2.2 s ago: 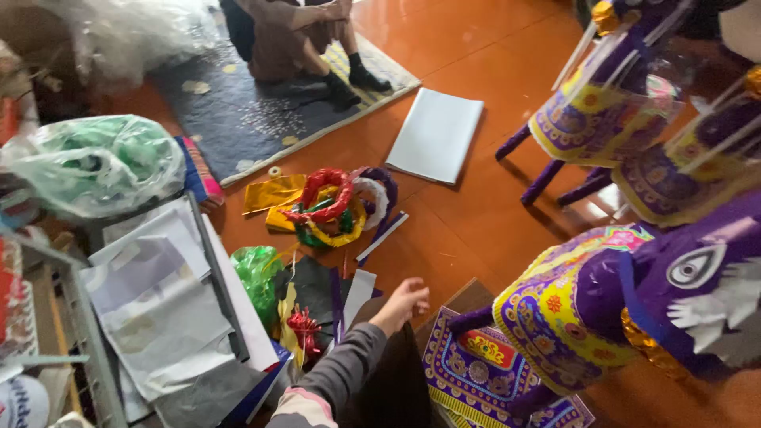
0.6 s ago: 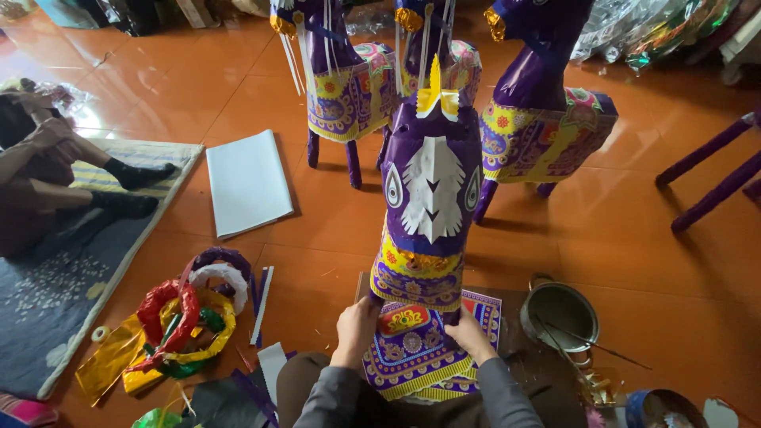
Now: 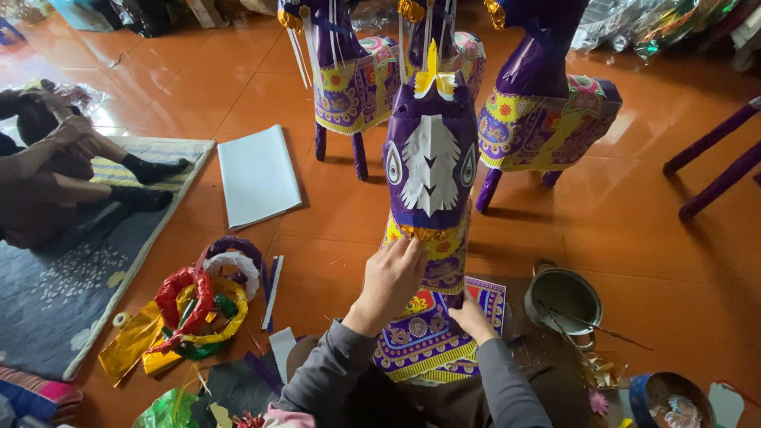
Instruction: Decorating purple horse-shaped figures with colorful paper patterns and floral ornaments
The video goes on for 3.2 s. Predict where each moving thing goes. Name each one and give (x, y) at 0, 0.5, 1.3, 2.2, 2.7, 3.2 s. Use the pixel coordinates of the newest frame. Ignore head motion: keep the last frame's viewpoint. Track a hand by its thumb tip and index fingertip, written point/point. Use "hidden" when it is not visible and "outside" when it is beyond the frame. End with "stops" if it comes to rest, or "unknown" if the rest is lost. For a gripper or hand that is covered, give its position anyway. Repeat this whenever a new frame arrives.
pointed purple paper ear piece: hidden hidden outside (576, 389) (432, 348) (416, 339)
left hand: (424, 252)/(420, 249) (423, 270)/(418, 246) (450, 386)/(456, 371) (480, 389)/(485, 380) (431, 350)/(434, 346) (415, 339)/(414, 332)
right hand: (444, 309)/(450, 285) (447, 318)/(454, 291) (611, 417)/(604, 424) (570, 403)/(570, 396) (434, 374)/(442, 347) (425, 365)/(427, 340)

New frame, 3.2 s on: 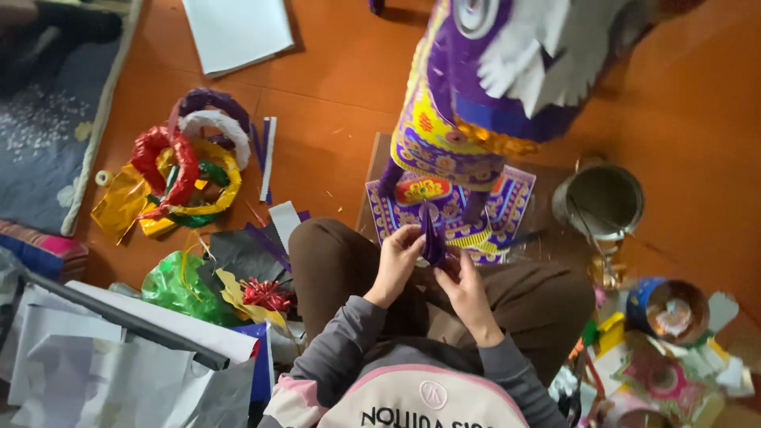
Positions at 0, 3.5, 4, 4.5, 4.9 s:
left hand: (427, 238)/(427, 230) (388, 256)/(393, 250) (393, 248)/(389, 249) (420, 266)/(427, 260) (424, 281)/(431, 281)

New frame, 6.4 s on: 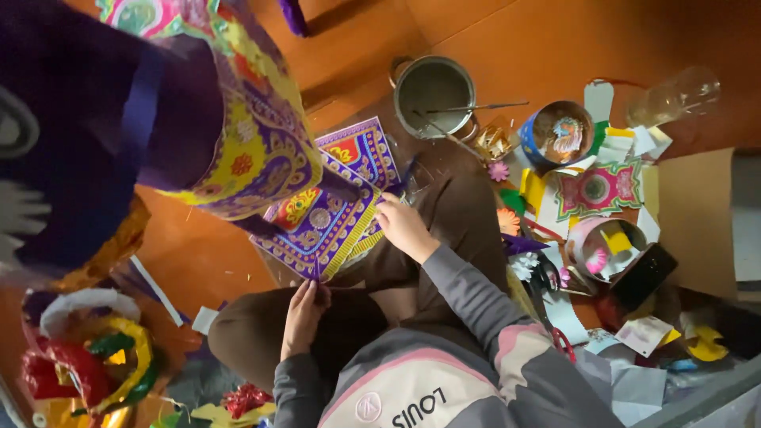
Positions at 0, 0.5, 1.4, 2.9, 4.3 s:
pointed purple paper ear piece: (316, 279) (317, 276) (321, 278) (288, 296) (288, 279)
small gold foil strip: hidden (497, 145) (505, 167) (300, 275) (292, 275)
left hand: (314, 283)/(322, 279) (312, 281)/(324, 281) (319, 283)/(328, 277) (284, 294)/(301, 282) (298, 280)/(293, 279)
right hand: (378, 216)/(376, 210) (507, 148)/(506, 148) (509, 165)/(510, 167) (314, 285)/(299, 263) (301, 274)/(288, 219)

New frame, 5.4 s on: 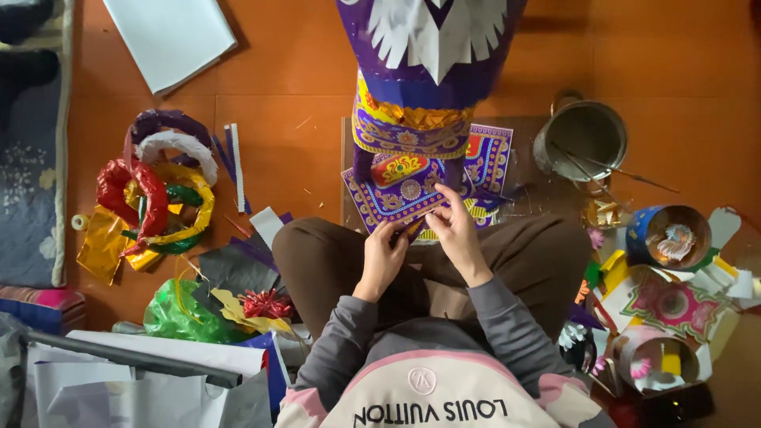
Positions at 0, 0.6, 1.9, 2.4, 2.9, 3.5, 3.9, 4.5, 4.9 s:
pointed purple paper ear piece: (410, 222) (396, 220) (412, 223) (399, 222) (407, 222) (410, 224) (415, 234) (414, 242) (416, 237)
small gold foil strip: (414, 224) (399, 222) (422, 219) hidden hidden hidden hidden hidden hidden
left hand: (407, 234)/(406, 228) (397, 227)/(391, 210) (415, 229)/(411, 217) (405, 227)/(409, 219) (405, 227)/(414, 218) (408, 227)/(417, 216) (415, 243)/(421, 237) (418, 253)/(421, 255) (411, 242)/(415, 242)
right hand: (429, 219)/(435, 187) (477, 209)/(474, 202) (413, 256)/(410, 249) (527, 166)/(541, 149) (537, 143)/(535, 142) (482, 186)/(477, 172) (427, 252)/(419, 238) (431, 251)/(424, 241) (447, 220)/(444, 219)

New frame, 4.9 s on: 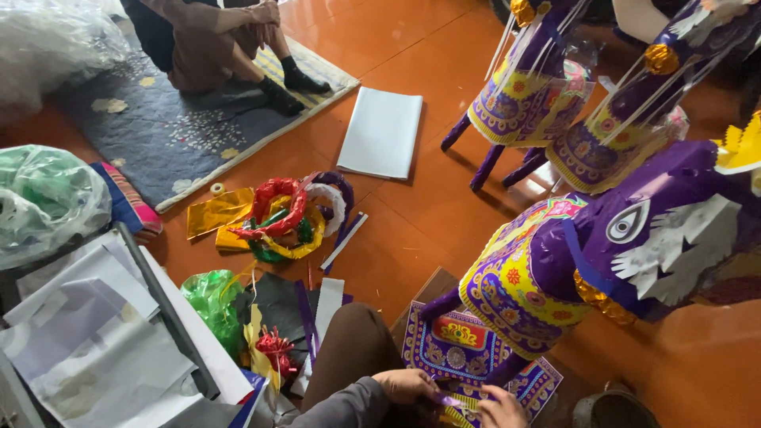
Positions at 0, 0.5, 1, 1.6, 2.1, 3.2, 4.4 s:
pointed purple paper ear piece: (449, 399) (454, 393) (459, 395) (444, 377) hidden hidden hidden
pointed purple paper ear piece: hidden hidden hidden (450, 348) (450, 335) (456, 360) (453, 366)
left hand: (444, 399)/(446, 403) (447, 397)/(447, 398) (446, 394)/(451, 396) (444, 365)/(452, 354) (453, 359)/(454, 336) (454, 364)/(458, 360) (450, 372)/(449, 370)

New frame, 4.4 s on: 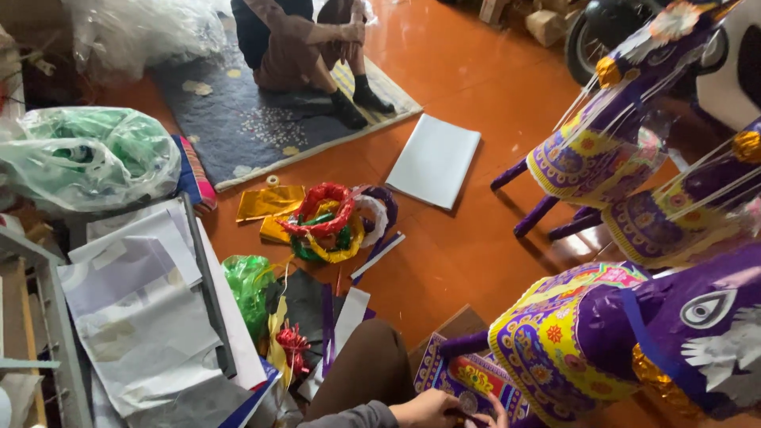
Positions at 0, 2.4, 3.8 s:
pointed purple paper ear piece: (466, 415) outside (443, 417)
left hand: (462, 421)/(461, 418) outside/(471, 420) (437, 427)/(443, 419)

